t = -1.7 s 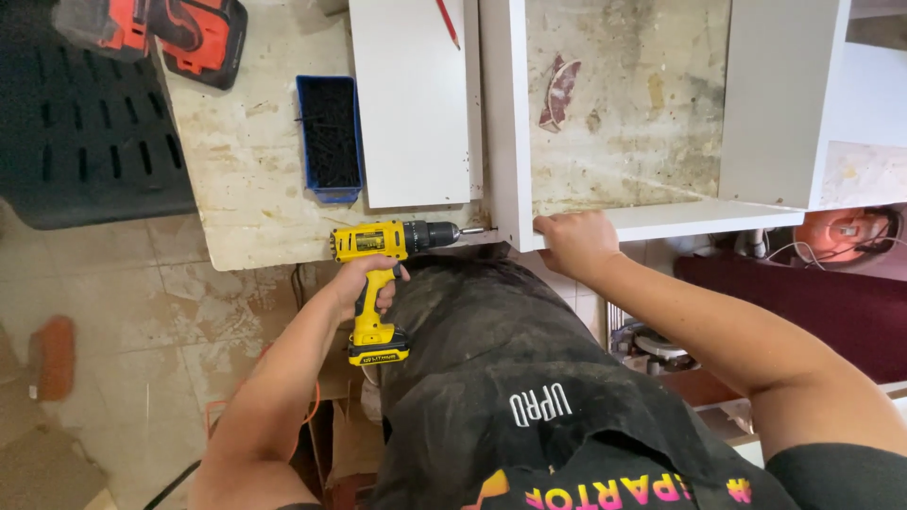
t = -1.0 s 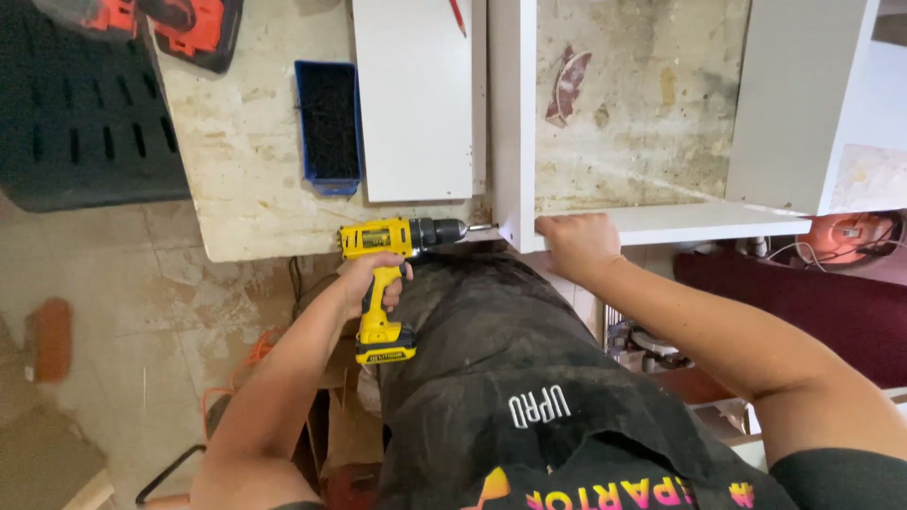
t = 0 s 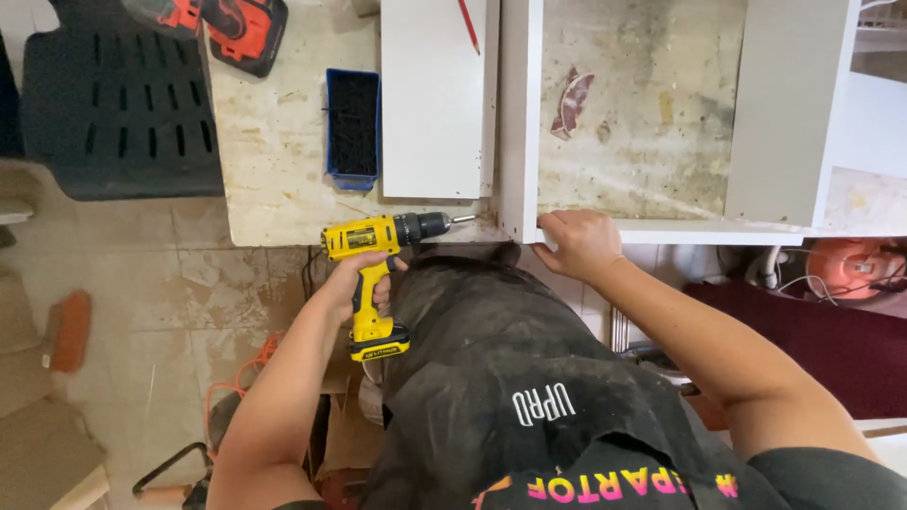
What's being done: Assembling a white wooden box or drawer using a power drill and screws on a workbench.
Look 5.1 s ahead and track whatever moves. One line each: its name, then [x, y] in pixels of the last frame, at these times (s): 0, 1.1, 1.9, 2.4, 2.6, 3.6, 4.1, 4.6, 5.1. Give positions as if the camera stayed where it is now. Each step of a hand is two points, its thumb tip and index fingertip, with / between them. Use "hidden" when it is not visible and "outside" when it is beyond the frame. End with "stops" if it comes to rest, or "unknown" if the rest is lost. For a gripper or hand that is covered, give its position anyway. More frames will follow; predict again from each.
yellow cordless drill: [364, 239] [386, 296] [370, 269] [368, 238] [372, 231] [375, 223] [382, 223] [305, 263] [210, 212]
left hand: [387, 255]/[397, 265] [415, 290]/[397, 317] [420, 278]/[399, 306] [415, 272]/[392, 293] [417, 270]/[394, 291] [403, 256]/[404, 277] [410, 253]/[421, 265] [350, 273]/[355, 295] [284, 191]/[270, 198]
right hand: [538, 243]/[547, 229] [530, 247]/[540, 233] [523, 245]/[549, 240] [521, 245]/[550, 240] [520, 245]/[549, 239] [520, 240]/[546, 239] [522, 245]/[552, 237] [533, 244]/[550, 238] [529, 241]/[547, 232]

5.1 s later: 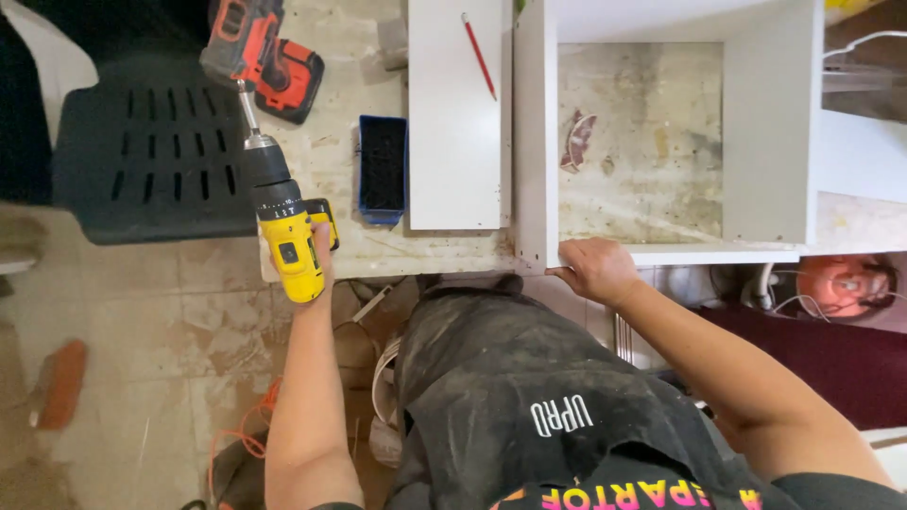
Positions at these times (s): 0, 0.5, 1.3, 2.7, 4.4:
yellow cordless drill: [288, 241] [290, 206] [302, 204] stops
white wooden drawer frame: [663, 139] [663, 139] [682, 130] [760, 154] [681, 143]
left hand: [322, 226]/[309, 233] [329, 207]/[317, 208] [335, 280]/[302, 275] [539, 110]/[527, 95] [588, 63]/[595, 44]
right hand: [550, 267]/[567, 258] [549, 266]/[567, 259] [741, 231]/[751, 221] [890, 265]/[885, 275] [595, 290]/[598, 292]

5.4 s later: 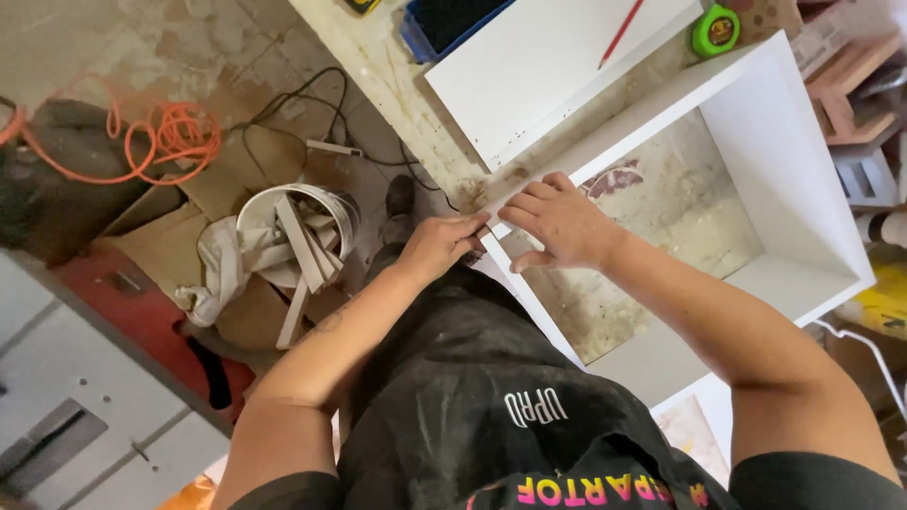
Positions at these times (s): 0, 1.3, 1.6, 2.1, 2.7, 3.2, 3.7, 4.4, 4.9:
white wooden drawer frame: [680, 234] [623, 216] [629, 215] [624, 212] [624, 212] [646, 206] [722, 234] [717, 233] [683, 226]
worn maroon sandpaper scrap: [614, 180] [614, 180] [614, 180] [614, 180] [614, 180] [614, 180] [614, 180] [569, 241] [441, 220]
left hand: [482, 240]/[492, 222] [489, 244]/[475, 235] [498, 243]/[491, 246] [494, 244]/[480, 240] [497, 243]/[487, 244] [464, 211]/[446, 202] [517, 252]/[528, 213] [486, 277]/[495, 269] [422, 223]/[428, 221]
right hand: [513, 281]/[507, 220] [498, 282]/[518, 230] [501, 281]/[517, 235] [501, 277]/[521, 233] [496, 277]/[518, 231] [521, 293]/[552, 255] [559, 305]/[578, 288] [568, 278]/[556, 264] [513, 289]/[523, 271]

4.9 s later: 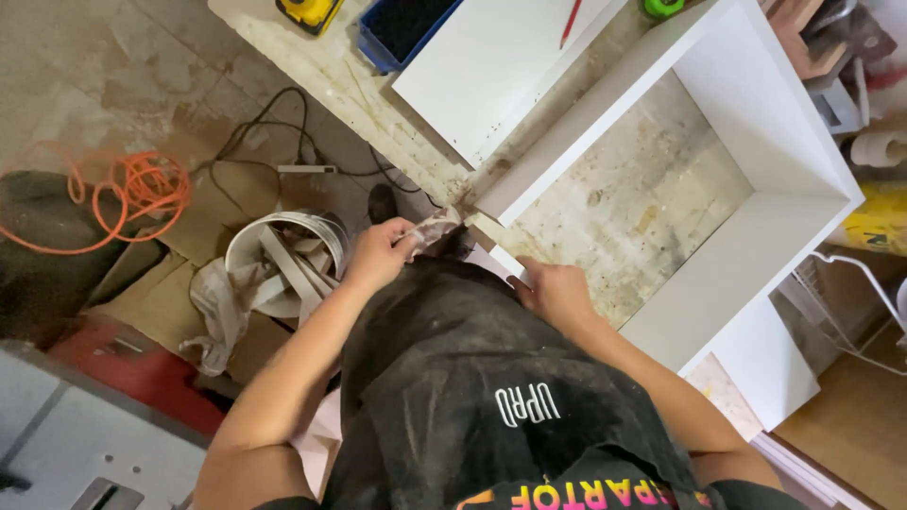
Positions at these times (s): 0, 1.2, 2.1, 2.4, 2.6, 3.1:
white wooden drawer frame: [666, 191] [647, 184] [639, 185] [631, 191] [635, 194] [638, 183]
worn maroon sandpaper scrap: [432, 229] [461, 231] [458, 240] [464, 238] [469, 239] hidden
left hand: [414, 236]/[419, 232] [451, 223]/[456, 217] [475, 241]/[471, 207] [491, 239]/[483, 201] [497, 240]/[494, 218] [497, 238]/[497, 224]
right hand: [515, 282]/[521, 262] [518, 272]/[530, 259] [521, 253]/[525, 228] [526, 221]/[497, 200] [517, 221]/[503, 217] [512, 218]/[496, 224]

